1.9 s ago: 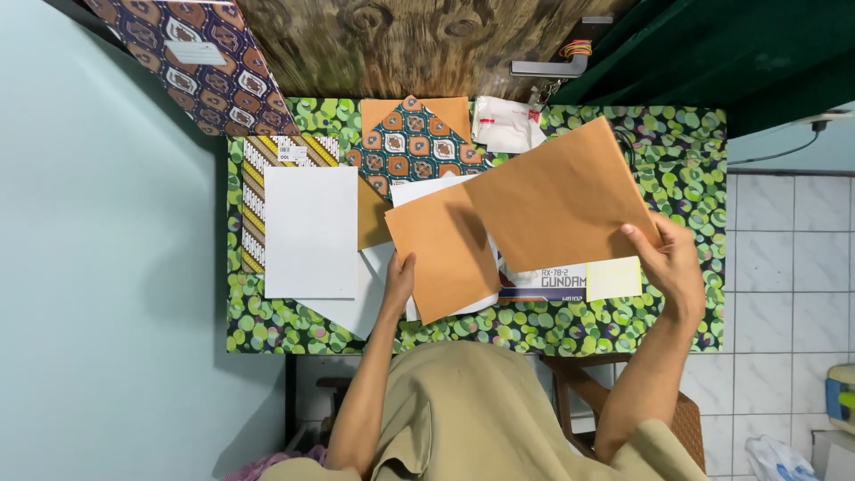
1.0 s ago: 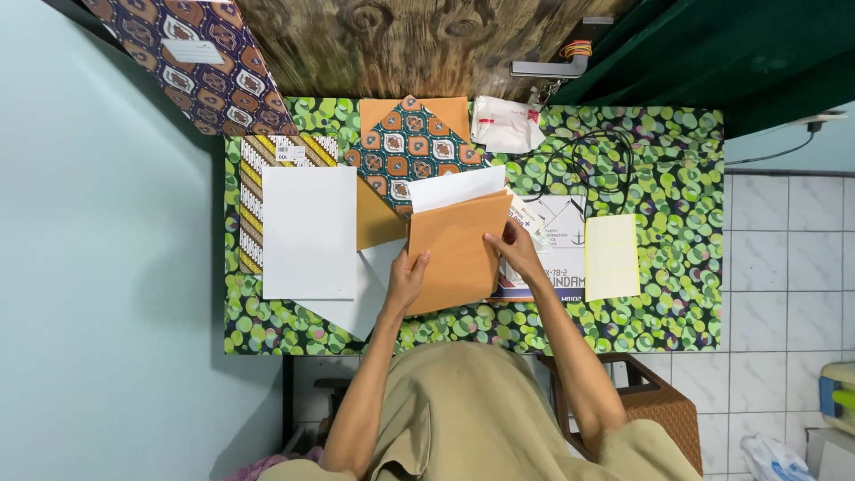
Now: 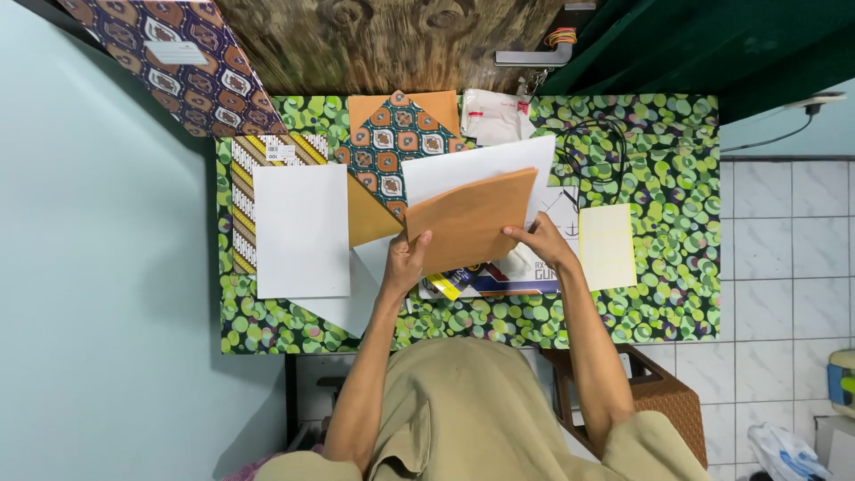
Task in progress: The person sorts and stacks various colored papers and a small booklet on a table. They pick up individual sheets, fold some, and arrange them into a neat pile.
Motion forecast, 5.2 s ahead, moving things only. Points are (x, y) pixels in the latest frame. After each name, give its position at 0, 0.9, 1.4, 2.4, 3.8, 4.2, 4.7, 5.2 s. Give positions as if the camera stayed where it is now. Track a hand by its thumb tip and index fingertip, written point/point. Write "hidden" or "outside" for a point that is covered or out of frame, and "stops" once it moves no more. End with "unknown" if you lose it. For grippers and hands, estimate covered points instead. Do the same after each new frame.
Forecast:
stack of brown and white papers: (474, 210) (453, 245) (461, 239) (483, 221) (497, 221) (489, 223) (501, 223) (504, 236)
brown paper sheet: (469, 222) (453, 250) (462, 244) (476, 227) (491, 229) (484, 231) (500, 228) (514, 235)
left hand: (426, 234)/(437, 221) (435, 259)/(405, 239) (432, 243)/(422, 222) (443, 246)/(445, 240) (441, 251)/(459, 232) (448, 251)/(455, 225) (451, 257)/(459, 229) (445, 271)/(465, 237)

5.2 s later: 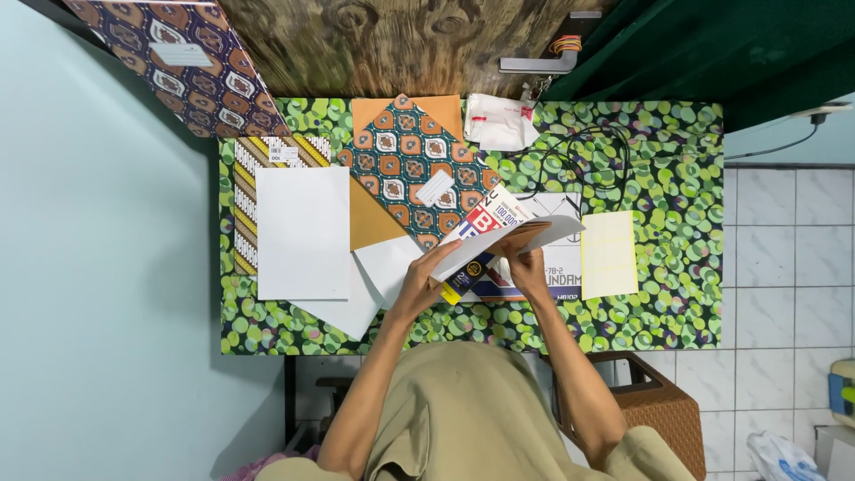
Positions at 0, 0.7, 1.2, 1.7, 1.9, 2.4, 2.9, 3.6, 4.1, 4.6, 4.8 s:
stack of brown and white papers: (505, 240) (469, 230) (518, 254) (563, 257) (558, 258) (550, 259) (531, 256) (553, 256) (550, 255) (539, 252) (549, 253)
brown paper sheet: (514, 239) (465, 240) (514, 264) (566, 266) (560, 266) (553, 267) (525, 268) hidden hidden hidden hidden
pale yellow label sheet: (609, 254) (609, 254) (609, 254) (609, 254) (610, 251) (607, 252) (577, 257) (558, 264) (555, 263) hidden hidden
bright yellow partly used label sheet: hidden hidden hidden hidden hidden hidden (628, 243) (610, 251) (611, 249) (554, 259) (557, 261)
left hand: (445, 275)/(465, 241) (430, 266)/(442, 253) (475, 276)/(485, 270) (552, 273)/(547, 261) (545, 278)/(542, 261) (540, 279)/(536, 264) (520, 262)/(514, 267) (538, 264)/(533, 260) (534, 265)/(530, 261) (511, 260)/(516, 259) (540, 258)/(534, 250)
right hand: (500, 236)/(495, 236) (492, 256)/(488, 257) (538, 265)/(539, 263) (613, 270)/(640, 259) (598, 276)/(639, 258) (620, 264)/(627, 264) (585, 260)/(586, 255) (596, 269)/(642, 261) (628, 262)/(632, 263) (570, 262)/(574, 261) (562, 266)/(573, 264)

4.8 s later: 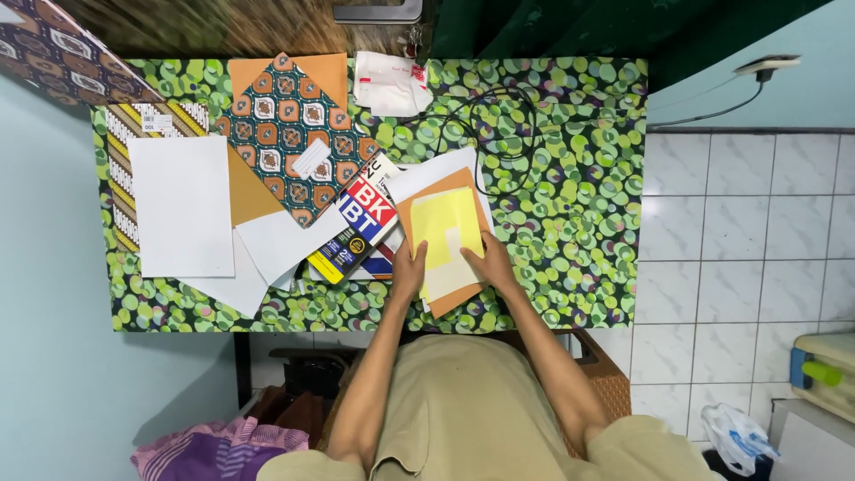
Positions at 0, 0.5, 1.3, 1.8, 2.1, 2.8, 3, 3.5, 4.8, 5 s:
stack of brown and white papers: (441, 234) (513, 220) (520, 218) (543, 215) (537, 216) (552, 231) (554, 232) (560, 205) (564, 225) (567, 223)
bright yellow partly used label sheet: (448, 243) (500, 243) (510, 236) (535, 233) (530, 232) (540, 239) (542, 240) (540, 224) hidden hidden
left hand: (424, 240)/(423, 231) (480, 241)/(478, 253) (494, 232)/(474, 251) (506, 246)/(525, 230) (490, 247)/(510, 237) (505, 248)/(518, 219) (499, 249)/(522, 225) (505, 239)/(498, 258) (532, 244)/(531, 209) (515, 224)/(532, 217)
right hand: (457, 248)/(471, 246) (529, 243)/(541, 228) (552, 265)/(548, 251) (541, 227)/(543, 236) (551, 232)/(556, 225) (558, 232)/(568, 222) (563, 240)/(567, 227) (574, 221)/(587, 210) (576, 227)/(602, 210) (581, 231)/(605, 214)

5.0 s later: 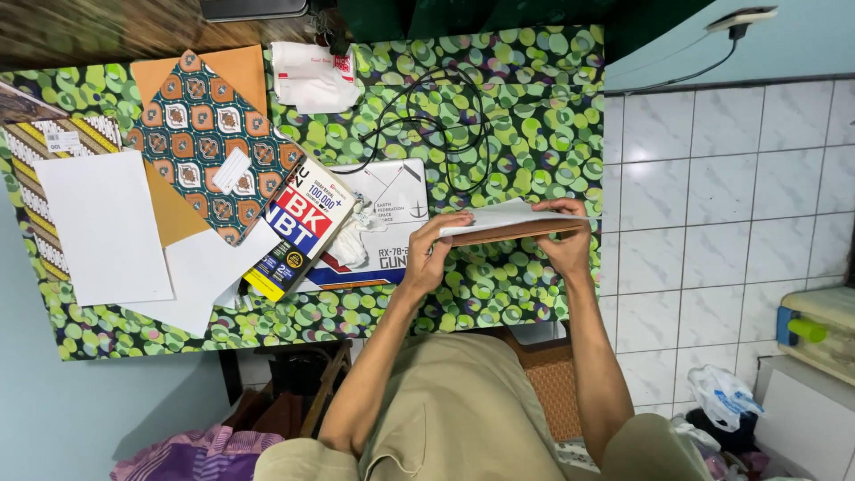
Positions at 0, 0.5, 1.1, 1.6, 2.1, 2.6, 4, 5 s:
stack of brown and white papers: (510, 223) (507, 226) (505, 219) (482, 219) stops
left hand: (450, 232)/(469, 222) (476, 254)/(466, 211) (460, 231)/(470, 213) (453, 225)/(449, 213) (452, 235)/(432, 207) (451, 234)/(432, 207) (101, 267)/(86, 260) (87, 264)/(115, 272)
right hand: (531, 226)/(554, 207) (526, 226)/(548, 207) (527, 216)/(529, 213) (506, 213)/(511, 210) (504, 219)/(515, 212) (504, 220)/(517, 215) (168, 277)/(181, 257) (198, 268)/(194, 274)

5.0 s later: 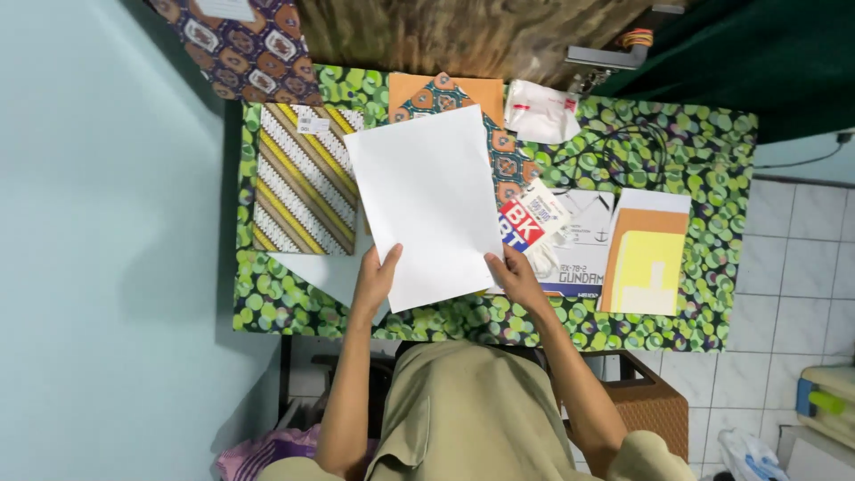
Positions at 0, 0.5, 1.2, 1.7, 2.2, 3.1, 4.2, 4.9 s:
stack of brown and white papers: (645, 251) (645, 251) (645, 251) (654, 250) (640, 257) (654, 264) (674, 269) (660, 254)
bright yellow partly used label sheet: (647, 273) (647, 273) (647, 273) (664, 272) (652, 274) (666, 280) (688, 279) (675, 273)
large white paper sheet: (427, 207) (623, 234) (595, 235) (611, 221) (605, 216) (586, 201) (666, 201) (657, 193)
left hand: (400, 233)/(406, 245) (591, 247)/(589, 249) (573, 260)/(569, 266) (588, 248)/(585, 256) (586, 242)/(586, 250) (560, 248)/(561, 240) (625, 235)/(624, 239) (629, 244)/(619, 238)
right hand: (486, 252)/(479, 256) (655, 263)/(672, 256) (640, 268)/(678, 256) (652, 235)/(672, 197) (636, 232)/(654, 206) (662, 235)/(655, 225) (678, 239)/(674, 231) (667, 253)/(690, 232)

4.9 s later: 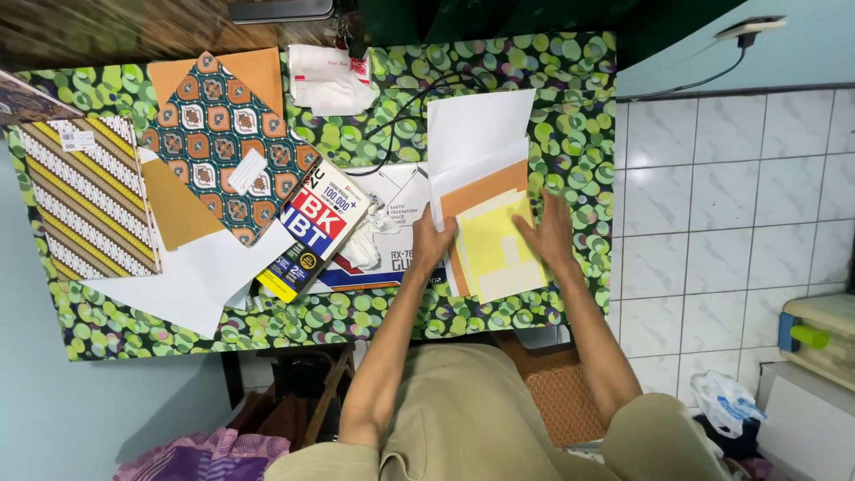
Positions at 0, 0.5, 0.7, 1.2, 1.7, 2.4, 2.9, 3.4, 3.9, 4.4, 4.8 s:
stack of brown and white papers: (489, 224) (484, 224) (485, 223) (523, 227) (532, 236) (529, 242) (526, 234) stops
large white paper sheet: (480, 154) (479, 152) (485, 148) (517, 224) (533, 231) (530, 235) (526, 227) stops
left hand: (456, 217)/(447, 211) (465, 231)/(458, 219) (466, 228)/(461, 214) (487, 239)/(488, 223) (488, 242)/(482, 219) (477, 251)/(483, 221) (471, 246)/(476, 216) (464, 247)/(469, 220) (473, 255)/(467, 222) (470, 239)/(468, 231) (471, 237)/(470, 233)
right hand: (513, 219)/(540, 190) (489, 232)/(526, 203) (488, 230)/(531, 199) (536, 219)/(548, 203) (543, 230)/(573, 219) (541, 233)/(570, 218) (544, 228)/(562, 223) (552, 233)/(573, 221) (544, 234)/(566, 219) (533, 232)/(543, 232) (533, 231)/(540, 229)

